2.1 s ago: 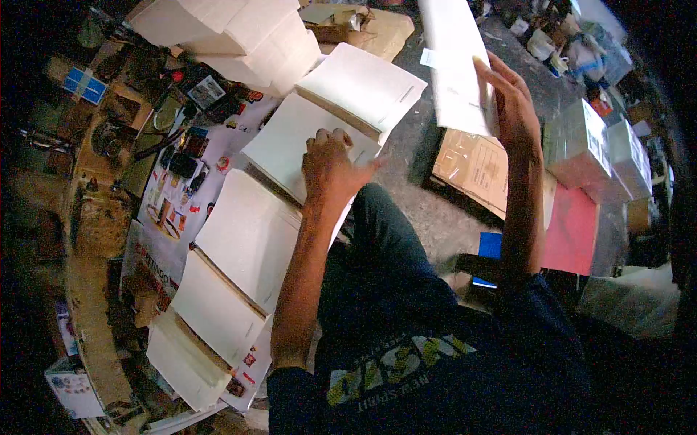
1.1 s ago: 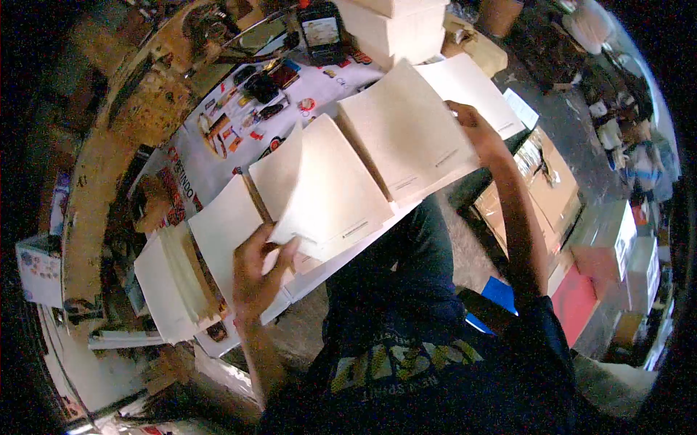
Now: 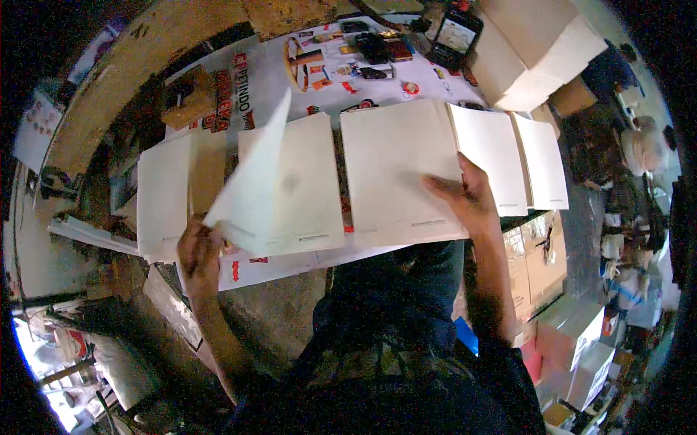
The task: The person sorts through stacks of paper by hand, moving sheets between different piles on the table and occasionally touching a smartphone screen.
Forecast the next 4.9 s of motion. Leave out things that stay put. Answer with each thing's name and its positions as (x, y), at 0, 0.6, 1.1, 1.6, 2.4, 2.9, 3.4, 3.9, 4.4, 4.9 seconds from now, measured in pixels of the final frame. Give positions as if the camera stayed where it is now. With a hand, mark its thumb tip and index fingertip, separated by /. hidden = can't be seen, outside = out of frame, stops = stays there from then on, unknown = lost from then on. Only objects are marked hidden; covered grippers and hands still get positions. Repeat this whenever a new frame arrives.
white paper sheets: (403, 169) (288, 183) (254, 183) (161, 201) (166, 197) stops
white paper sheet: (259, 179) (223, 190) (244, 183) hidden hidden hidden hidden hidden hidden hidden
white paper sheets: (542, 163) (542, 163) (542, 163) (542, 163) (542, 163) (542, 163) (537, 155) (554, 169) (557, 168) (597, 165)
white paper sheet: (490, 154) (490, 154) (490, 154) (490, 154) (490, 154) (490, 154) (490, 154) (499, 157) (488, 162) (466, 146)
left hand: (217, 228)/(213, 220) (223, 207)/(215, 195) (224, 214)/(212, 189) (144, 215)/(120, 203) (159, 222)/(148, 208) (156, 216)/(141, 202) (508, 194)/(510, 174) (518, 200)/(506, 189) (481, 189)/(474, 176) (467, 192)/(455, 172)
right hand: (430, 175)/(437, 152) (291, 198)/(317, 157) (288, 212)/(285, 169) (376, 155)/(368, 153) (446, 24)/(446, 22) (448, 60)/(444, 54) (553, 181)/(564, 178) (575, 182)/(581, 179) (584, 180)/(584, 174) (611, 190)/(613, 178)

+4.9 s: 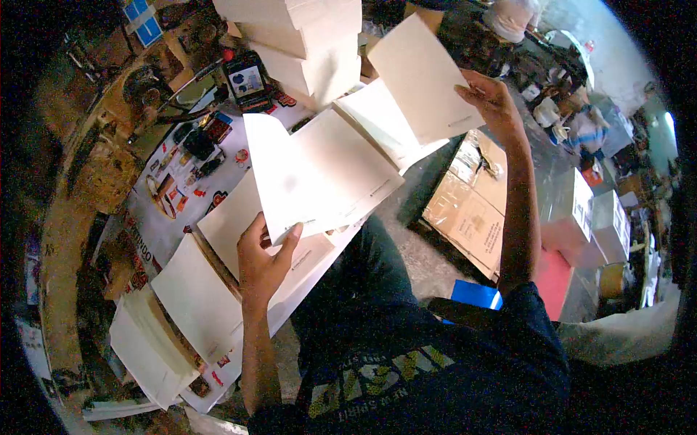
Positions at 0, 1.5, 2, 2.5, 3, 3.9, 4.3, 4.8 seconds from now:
white paper sheets: (425, 78) (311, 181) (285, 219) (253, 236) (174, 332) (143, 351) stops
white paper sheet: (234, 223) (235, 239) hidden hidden hidden hidden hidden hidden
white paper sheet: (198, 296) (198, 296) (200, 297) (170, 326) (177, 328) hidden hidden hidden
white paper sheets: (381, 120) (381, 120) (381, 120) (381, 120) (381, 120) (470, 143) (444, 127) (385, 152)
left hand: (299, 225)/(285, 215) (255, 274)/(245, 270) (234, 332)/(217, 318) (180, 385)/(167, 372) (179, 360)/(148, 345) (383, 187)/(363, 174) (370, 180)/(357, 184) (365, 192)/(350, 181)
right hand: (460, 86)/(458, 71) (327, 171)/(329, 146) (288, 207)/(294, 189) (254, 246)/(253, 205) (207, 310)/(192, 281) (500, 155)/(495, 148) (485, 135)/(479, 131) (401, 145)/(406, 123)

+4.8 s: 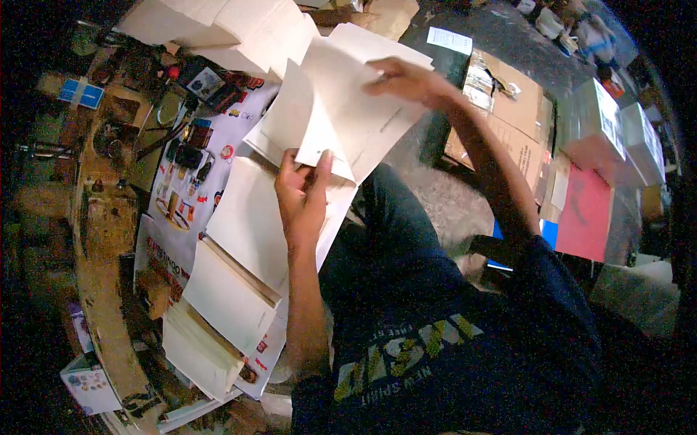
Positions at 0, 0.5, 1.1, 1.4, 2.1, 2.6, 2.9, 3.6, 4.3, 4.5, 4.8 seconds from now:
white paper sheets: (365, 100) (342, 125) (280, 213) (279, 211) (193, 339) (199, 347) (198, 355) stops
white paper sheet: (229, 299) (229, 299) (220, 297) (209, 317) (189, 342) hidden hidden hidden hidden hidden hidden
white paper sheets: (349, 68) (349, 68) (349, 68) (349, 68) (349, 68) (351, 67) (376, 65) (387, 68) (305, 132) (314, 135) (277, 153)
white paper sheet: hidden hidden (312, 134) (312, 134) (312, 134) (312, 134) (312, 134) (293, 126) hidden hidden hidden
white paper sheet: hidden hidden hidden hidden (258, 220) (258, 220) (258, 220) (258, 220) (257, 219) (245, 243) (224, 276)
left hand: (332, 156)/(318, 147) (289, 251)/(280, 249) (250, 325)/(237, 319) (214, 363)/(208, 355) (186, 370)/(174, 367) (185, 361)/(174, 361) (184, 253)/(166, 247) (319, 151)/(312, 156) (272, 256)/(264, 245) (241, 296)/(237, 289) (261, 330)/(231, 311)
right hand: (370, 89)/(372, 63) (350, 113)/(354, 90) (264, 208)/(272, 175) (265, 219)/(266, 190) (223, 340)/(205, 321) (377, 58)/(388, 41) (422, 59)/(431, 50) (426, 49)/(425, 38) (342, 79)/(338, 98) (344, 102)/(353, 93) (308, 143)/(307, 113)

